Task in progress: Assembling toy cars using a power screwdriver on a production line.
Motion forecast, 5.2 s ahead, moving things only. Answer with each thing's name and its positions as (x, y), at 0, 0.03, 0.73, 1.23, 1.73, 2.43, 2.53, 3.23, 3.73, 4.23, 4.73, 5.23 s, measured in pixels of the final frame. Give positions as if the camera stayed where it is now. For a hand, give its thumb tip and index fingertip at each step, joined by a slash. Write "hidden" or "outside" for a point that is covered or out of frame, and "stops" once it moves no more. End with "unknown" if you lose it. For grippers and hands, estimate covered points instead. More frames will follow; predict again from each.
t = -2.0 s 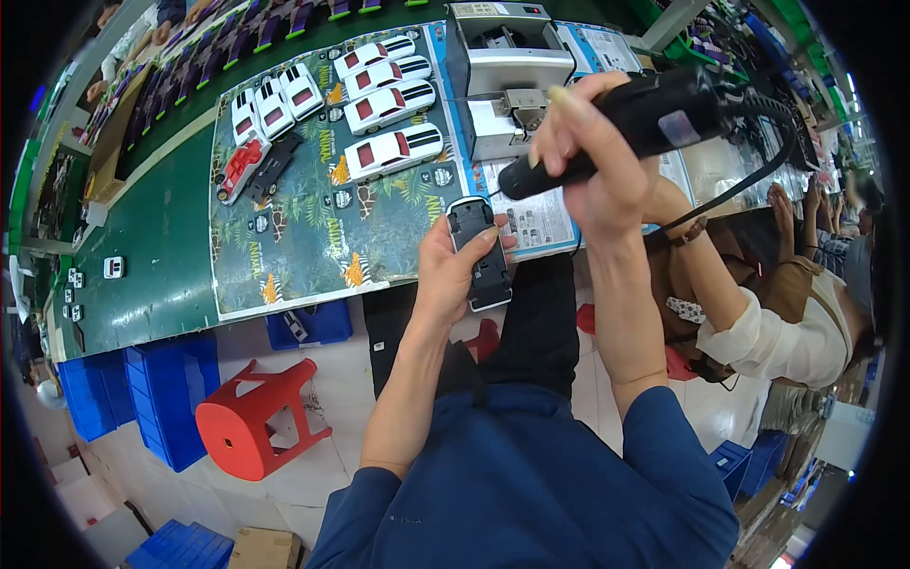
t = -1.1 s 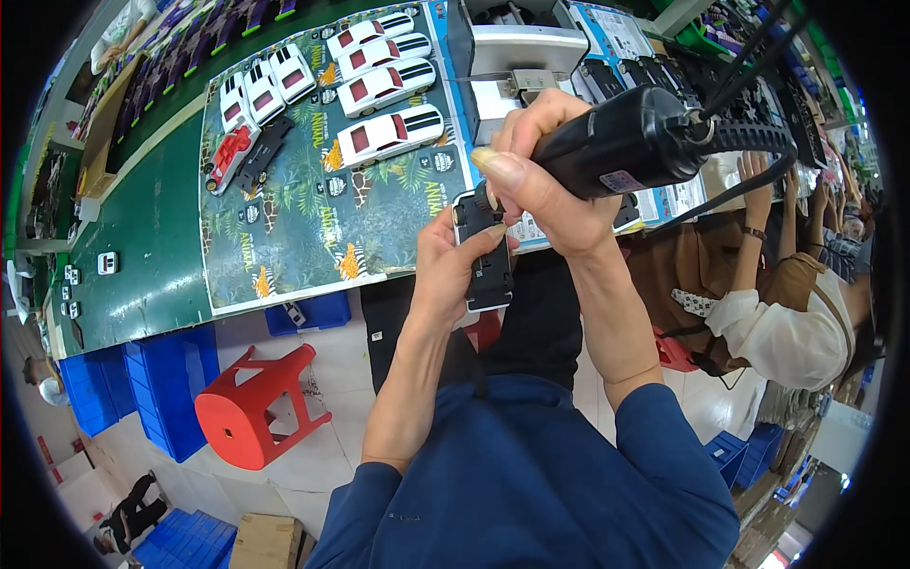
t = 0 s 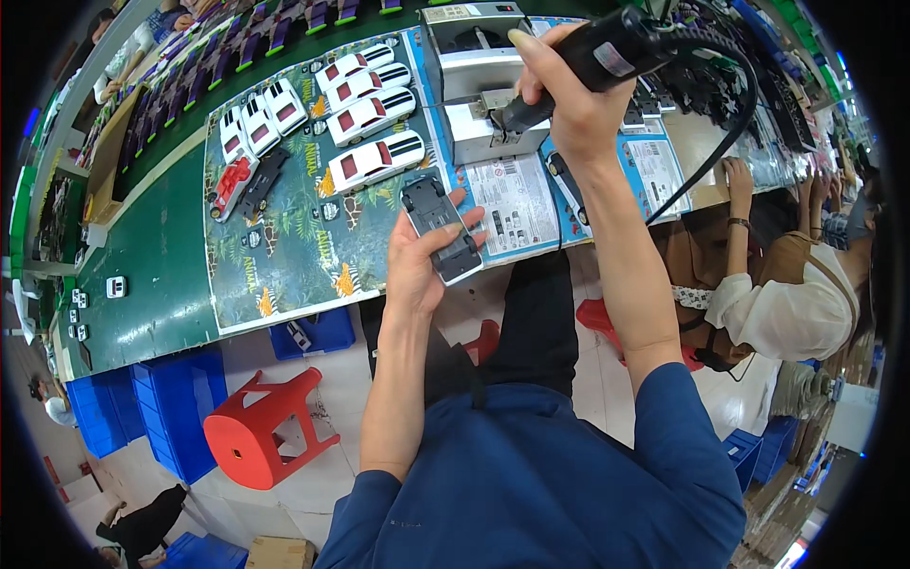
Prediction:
black power screwdriver: (586, 64) (583, 62) (556, 184) (555, 205) (545, 232) (611, 248) (665, 267) (780, 287) (688, 122) (563, 48) (541, 42) (531, 139)
white toy car with black underside: (441, 228) (438, 227) (425, 226) (416, 244) (302, 277) (116, 302) stops
white toy car with black underside: (567, 185) (567, 185) hidden hidden hidden hidden hidden (601, 200) (460, 254) (430, 248) (435, 250) (441, 254)
left hand: (455, 230)/(442, 190) (454, 230)/(442, 189) (448, 223)/(434, 189) (477, 199)/(468, 182) (429, 227)/(390, 189) (310, 310)/(272, 287) (392, 288)/(366, 267) (598, 201)/(560, 165) (448, 230)/(447, 216) (434, 220)/(439, 209) (443, 221)/(445, 207) (457, 224)/(457, 206)
right hand: (520, 48)/(528, 55) (516, 49)/(523, 56) (476, 203)/(489, 196) (541, 192)/(554, 185) (554, 236)/(556, 212) (628, 264)/(604, 186) (690, 296)/(670, 218) (762, 321)/(764, 264) (634, 82)/(636, 72) (498, 37)/(513, 44) (478, 45)/(492, 51) (450, 132)/(467, 132)

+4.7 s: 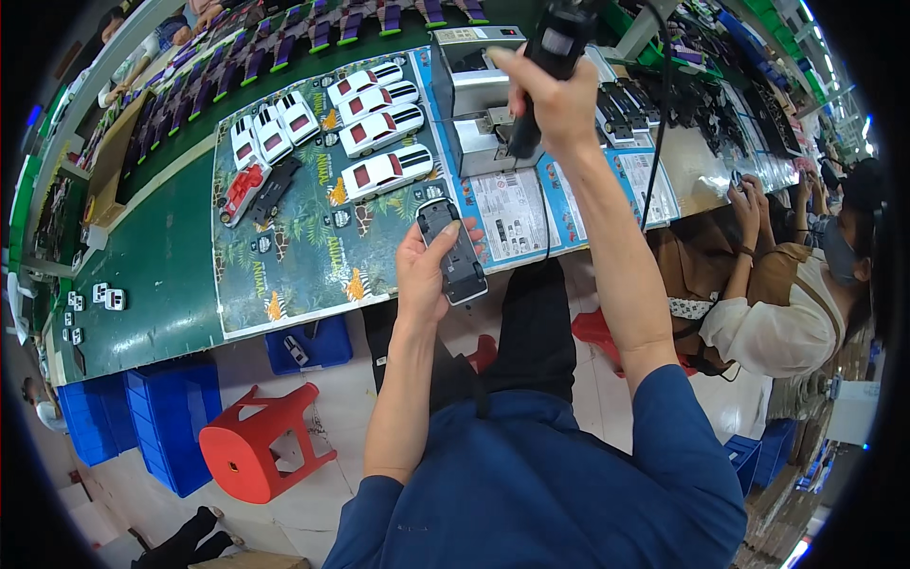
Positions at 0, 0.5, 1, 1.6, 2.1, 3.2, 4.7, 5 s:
black power screwdriver: (550, 64) (546, 147) (526, 148) (623, 118) (554, 78) (534, 177) (757, 284) (762, 271)
white toy car with black underside: (451, 250) (450, 252) (446, 249) (440, 238) (442, 236) (425, 234) (127, 291) (127, 291)
white toy car with black underside: hidden hidden hidden hidden hidden (579, 213) (606, 196) (634, 205)
left hand: (454, 227)/(455, 214) (468, 230)/(467, 214) (467, 236)/(467, 220) (440, 224)/(437, 203) (441, 245)/(432, 208) (442, 224)/(453, 206) (584, 194)/(544, 177) (601, 210)/(572, 182)
right hand: (496, 64)/(507, 70) (477, 139)/(490, 140) (443, 174)/(463, 169) (571, 96)/(569, 90) (502, 65)/(510, 74) (459, 216)/(484, 210) (760, 326)/(759, 268) (762, 294)/(754, 248)

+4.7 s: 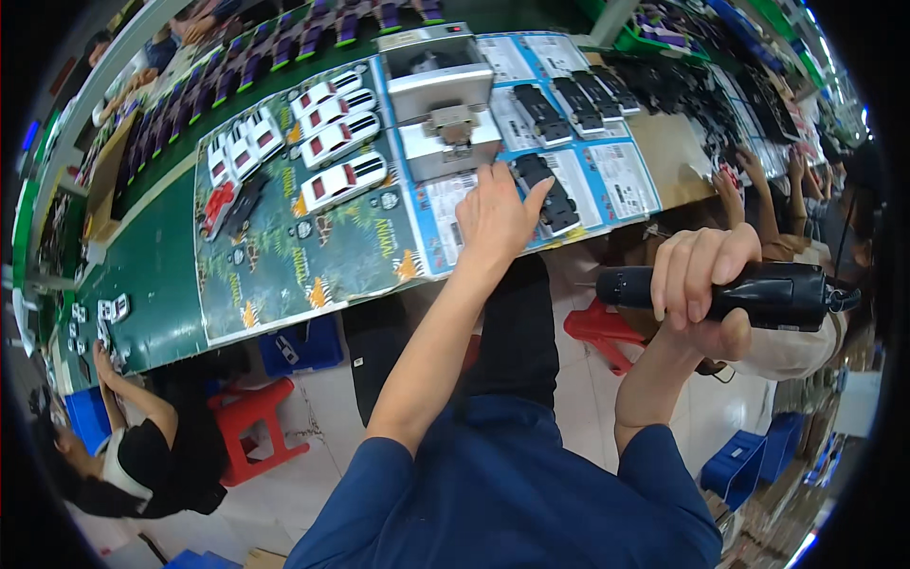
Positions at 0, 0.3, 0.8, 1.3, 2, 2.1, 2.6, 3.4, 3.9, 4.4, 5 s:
black power screwdriver: (725, 292) (737, 272) (618, 115) (490, 73) (491, 128) (474, 146) (437, 151) (486, 119) (483, 71) (464, 72) (474, 208)
white toy car with black underside: (546, 195) (578, 202) (385, 266) (360, 263) (368, 274) (362, 278) (353, 277) (351, 274) stops
left hand: (546, 191)/(504, 176) (566, 207)/(532, 179) (408, 235)/(411, 227) (410, 228)/(421, 226) (426, 235)/(423, 220) (423, 238)/(422, 220) (425, 247)/(420, 225) (401, 246)/(395, 217) (402, 261)/(378, 205) (405, 257)/(376, 203) (409, 255)/(385, 200)
right hand: (729, 343)/(728, 271) (737, 301)/(726, 245) (573, 76)/(576, 67) (431, 70)/(446, 77) (431, 117)/(442, 117) (402, 142)/(417, 140) (360, 183)/(382, 178) (412, 120)/(421, 112) (418, 69)/(433, 81) (408, 50)/(426, 76) (402, 224)/(416, 222)

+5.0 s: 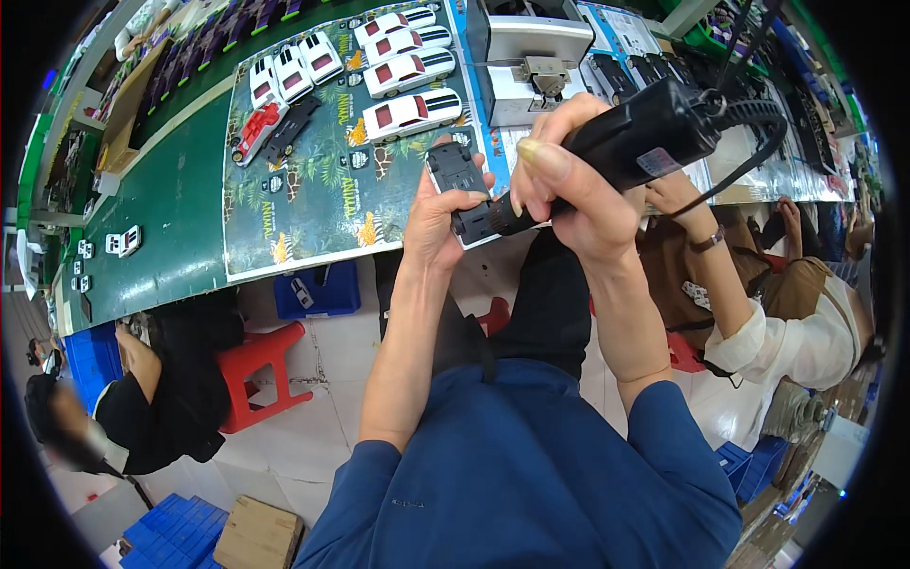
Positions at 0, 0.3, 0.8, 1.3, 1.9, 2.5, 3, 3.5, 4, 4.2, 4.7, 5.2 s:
black power screwdriver: (614, 152) (610, 154) (588, 144) (600, 181) (660, 203) (762, 257) (794, 273) (734, 146) (617, 33) (597, 17) (603, 110) (594, 115)
white toy car with black underside: (464, 193) (461, 192) (464, 186) (435, 192) (201, 239) (120, 267) stops
white toy car with black underside: hidden hidden (634, 182) (634, 182) (634, 182) (634, 182) (672, 177) (521, 201) (491, 207) stops
left hand: (476, 200)/(451, 140) (476, 196)/(449, 138) (469, 184)/(469, 148) (465, 168)/(479, 161) (261, 246)/(232, 187) (567, 199)/(554, 175) (635, 190)/(617, 160) (504, 189)/(510, 183) (500, 190)/(502, 179) (503, 192)/(502, 178) (509, 191)/(511, 176) (510, 196)/(509, 179)
right hand: (536, 152)/(543, 154) (528, 163)/(535, 157) (484, 187)/(522, 172) (522, 208)/(546, 195) (681, 227)/(667, 190) (768, 290)/(767, 247) (783, 298)/(787, 260) (738, 119)/(730, 114) (551, 7)/(569, 16) (540, 3)/(554, 16) (527, 97)/(548, 99) (503, 119)/(530, 122)

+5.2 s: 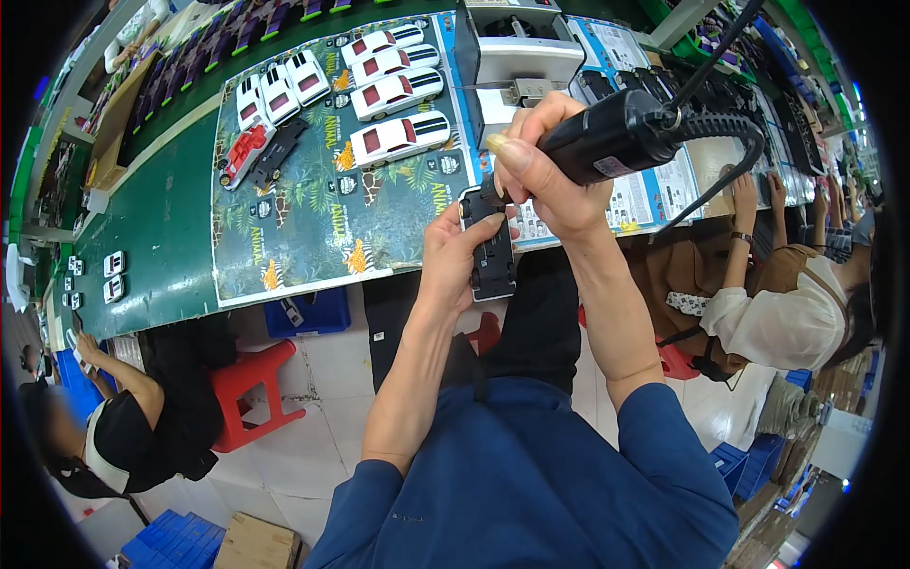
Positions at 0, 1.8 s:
black power screwdriver: (586, 145) (585, 171)
white toy car with black underside: (488, 245) (449, 211)
left hand: (499, 220)/(499, 203) (462, 215)/(448, 172)
right hand: (494, 151)/(521, 153) (492, 198)/(516, 194)

